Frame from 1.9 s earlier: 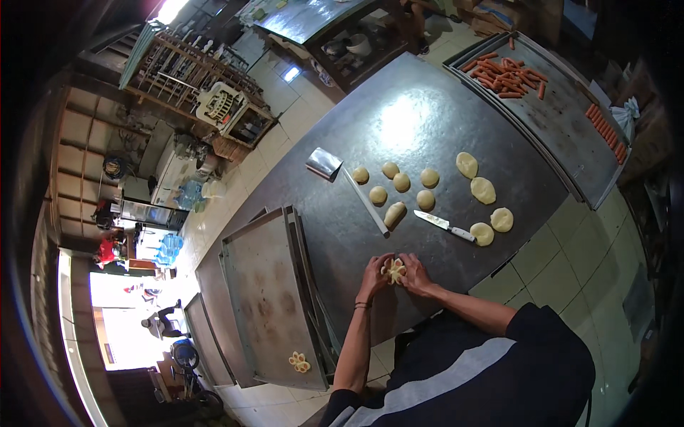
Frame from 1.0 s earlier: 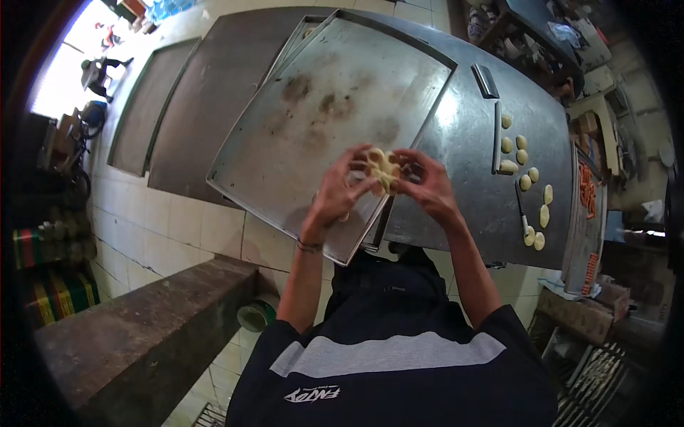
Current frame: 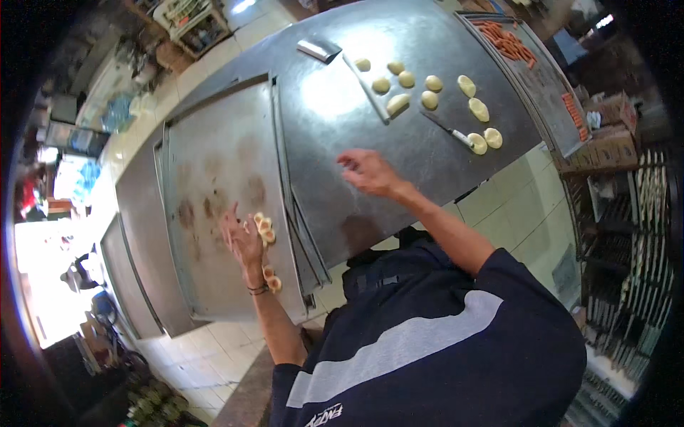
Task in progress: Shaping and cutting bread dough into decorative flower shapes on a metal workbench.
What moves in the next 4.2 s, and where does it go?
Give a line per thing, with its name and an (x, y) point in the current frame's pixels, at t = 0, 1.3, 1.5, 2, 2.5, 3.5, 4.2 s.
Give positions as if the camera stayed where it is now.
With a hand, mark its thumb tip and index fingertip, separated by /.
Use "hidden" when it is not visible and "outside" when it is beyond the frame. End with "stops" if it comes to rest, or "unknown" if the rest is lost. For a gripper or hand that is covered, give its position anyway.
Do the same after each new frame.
sausage dough roll / flower: (398, 104) (379, 188) (380, 190) (381, 178) (377, 187) stops
white-handled knife: (448, 129) (407, 165) (400, 180) (391, 186) (400, 185) (394, 179) (400, 186)
left hand: (253, 215)/(241, 203) (386, 205)/(377, 184) (384, 202)/(370, 187) (382, 193)/(372, 182) (364, 198)/(359, 183) (389, 187)/(379, 183) (374, 201)/(366, 192)
right hand: (350, 174)/(341, 160) (415, 176)/(415, 175) (412, 186)/(398, 172) (407, 202)/(387, 175) (421, 199)/(395, 180) (418, 189)/(390, 175) (420, 200)/(394, 182)

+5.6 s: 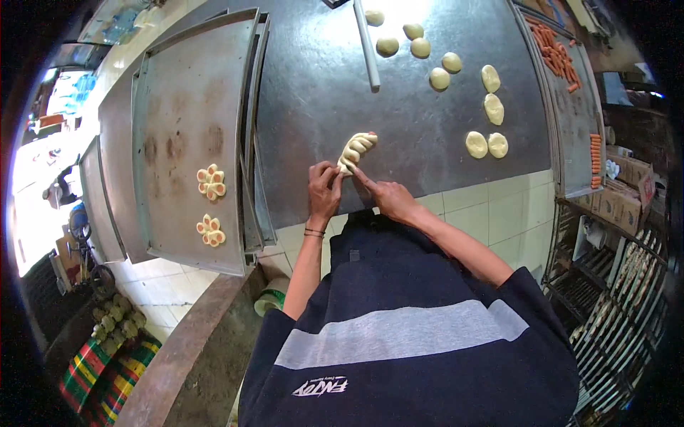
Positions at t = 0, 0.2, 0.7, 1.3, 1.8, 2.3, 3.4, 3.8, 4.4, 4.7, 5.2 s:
sausage dough roll / flower: (356, 152) (352, 146) (352, 146) (350, 141) (353, 140) (352, 135) stops
white-handled knife: (363, 178) (386, 179) (433, 121) stops
left hand: (342, 175)/(338, 172) (323, 164)/(308, 154) (329, 129)/(331, 116) (347, 120)/(348, 114) (344, 122)/(346, 119) (354, 116)/(351, 115) (338, 116)/(330, 114) (338, 118)/(334, 108) (343, 140)/(338, 137) (346, 132)/(340, 131) (337, 141)/(332, 135)
right hand: (379, 196)/(357, 168) (404, 190)/(383, 166) (381, 136)/(383, 117) (366, 130)/(362, 110) (369, 114)/(364, 112) (361, 111)/(358, 104) (350, 132)/(350, 119) (367, 119)/(369, 117) (357, 139)/(362, 140) (358, 130)/(372, 120) (361, 131)/(379, 118)

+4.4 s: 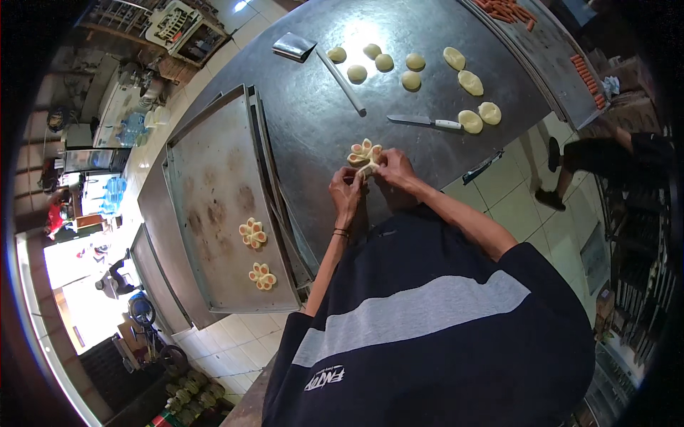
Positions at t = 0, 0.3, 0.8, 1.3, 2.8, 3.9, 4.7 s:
sausage dough roll / flower: (366, 157) (362, 156) (362, 160) (360, 168) (239, 195) stops
white-handled knife: (425, 122) (425, 122) (425, 122) (425, 122) (434, 129) (410, 115) (410, 115)
round piece of dough: (470, 122) (470, 122) (470, 122) (470, 122) (470, 122) (470, 122) (447, 127)
left hand: (360, 171)/(355, 170) (360, 163)/(355, 164) (354, 173)/(349, 170) (359, 177)/(350, 163) (321, 105)/(316, 88) (369, 158)/(367, 149) (413, 142)/(411, 151)
right hand: (372, 166)/(378, 165) (371, 157)/(380, 144) (373, 158)/(384, 140) (367, 172)/(362, 158) (434, 137)/(427, 126) (482, 75)/(478, 70) (556, 61)/(565, 64)

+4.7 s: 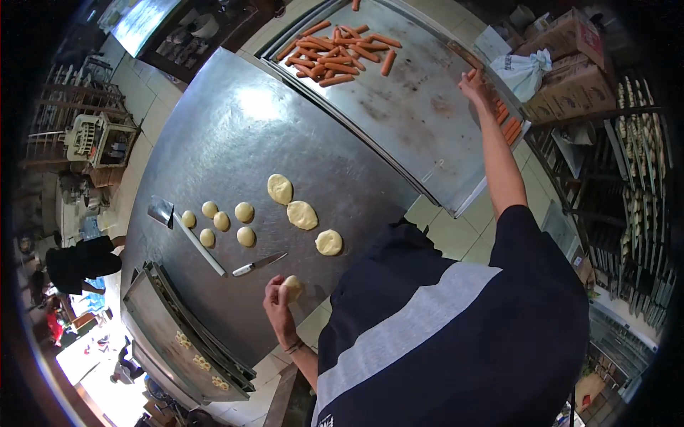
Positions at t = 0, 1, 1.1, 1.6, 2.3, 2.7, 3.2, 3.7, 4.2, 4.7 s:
round piece of dough: (291, 288) (281, 324) (277, 329) (268, 332) (268, 332) (268, 332) (268, 332) (270, 316) (254, 314) (237, 311)
handful of sausages: hidden (488, 100) (477, 112) (299, 302) (258, 346) (244, 335) (231, 343) stops
orange sausage: hidden hidden hidden hidden (274, 302) (271, 292) (288, 288) (284, 289) hidden hidden
left hand: (281, 284)/(285, 287) (276, 320)/(277, 314) (274, 322)/(274, 316) (283, 295)/(276, 283) (260, 309)/(260, 304) (240, 310)/(239, 308) (282, 304)/(270, 296) (289, 297)/(283, 291) (286, 294)/(277, 283) (244, 306)/(235, 301)
right hand: (458, 73)/(472, 69) (477, 90)/(478, 85) (463, 95)/(466, 82) (307, 267)/(296, 256) (265, 302)/(264, 296) (267, 287)/(269, 283) (293, 284)/(291, 280) (296, 290)/(291, 284) (289, 290)/(274, 283) (253, 296)/(235, 291)

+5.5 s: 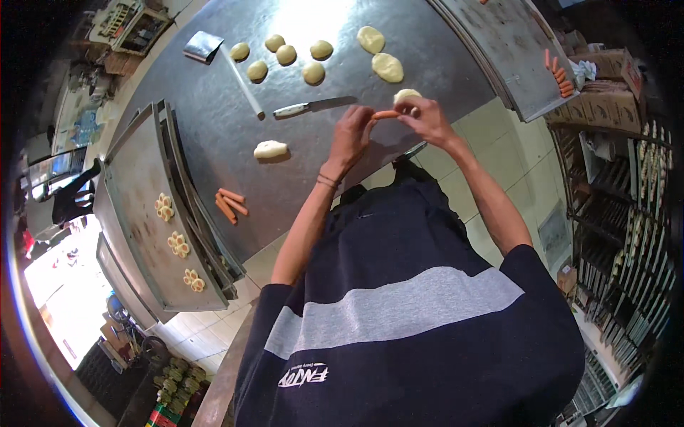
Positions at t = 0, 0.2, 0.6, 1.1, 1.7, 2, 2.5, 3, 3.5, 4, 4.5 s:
round piece of dough: (407, 99) (407, 99) (403, 111) (391, 114) (390, 117) (282, 114) (278, 194) stops
oval piece of dough: (387, 67) (387, 67) (387, 67) (387, 67) (387, 67) (387, 67) (387, 67) (387, 67) (382, 83) (375, 78) (376, 76)
orange sausage: (386, 114) (404, 102) (406, 105) hidden hidden hidden hidden hidden hidden hidden hidden
orange sausage: hidden hidden hidden hidden hidden hidden (230, 196) (372, 86) (379, 90) hidden hidden
left hand: (374, 118)/(370, 110) (391, 108)/(388, 101) (388, 127)/(388, 109) (370, 111)/(360, 101) (364, 134)/(354, 111) (241, 201)/(233, 199) (241, 193)/(223, 196) (367, 95)/(363, 88) (366, 103)/(366, 88) (351, 79)/(342, 74) (370, 87)/(370, 67)
right hand: (398, 118)/(395, 111) (414, 104)/(412, 97) (406, 118)/(401, 100) (398, 103)/(399, 94) (399, 119)/(383, 106) (298, 135)/(294, 112) (332, 166)/(319, 151) (377, 91)/(370, 78) (388, 102)/(386, 83) (384, 73)/(386, 70) (385, 83)/(375, 63)

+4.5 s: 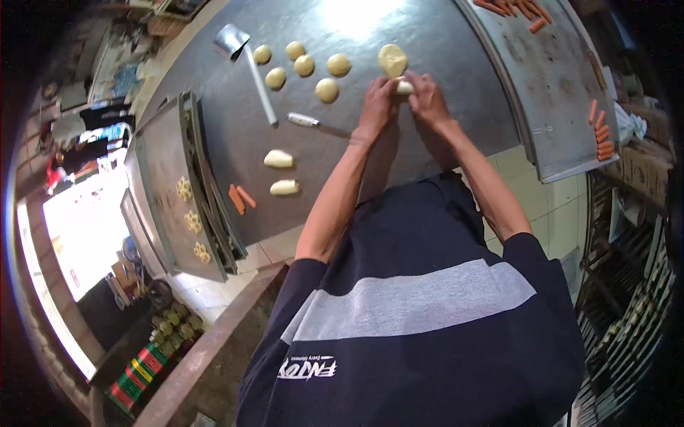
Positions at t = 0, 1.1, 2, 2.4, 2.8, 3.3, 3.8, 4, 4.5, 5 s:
white-handled knife: (321, 126) (321, 126) (321, 126) (321, 126) (321, 126) (321, 126) (321, 126) (321, 126) (375, 118) (439, 57)
oval piece of dough: (402, 88) (309, 161) stops
oval piece of dough: (392, 60) (392, 60) (392, 60) (395, 57) (382, 52) (355, 96) (259, 142) (257, 147) stops
white rolling pin: (261, 85) (261, 85) (261, 85) (261, 85) (261, 85) (261, 85) (261, 85) (261, 85) (261, 85) (280, 75)
orange sausage: (247, 196) (320, 141) (397, 59) hidden hidden hidden hidden hidden hidden hidden
left hand: (396, 96)/(400, 77) (318, 145)/(316, 137) (384, 85)/(385, 63) (378, 63)/(374, 57) (363, 89)/(364, 85) (273, 200)/(268, 194) (262, 183)/(252, 174) (263, 185)/(252, 177) (278, 104)/(257, 93) (312, 103)/(307, 105)
right hand: (413, 94)/(406, 73) (350, 134)/(337, 113) (406, 87)/(407, 67) (407, 67)/(409, 63) (400, 69)/(394, 53) (376, 89)/(368, 74) (284, 139)/(274, 129) (318, 139)/(312, 127) (379, 119)/(370, 108) (363, 72)/(353, 60)

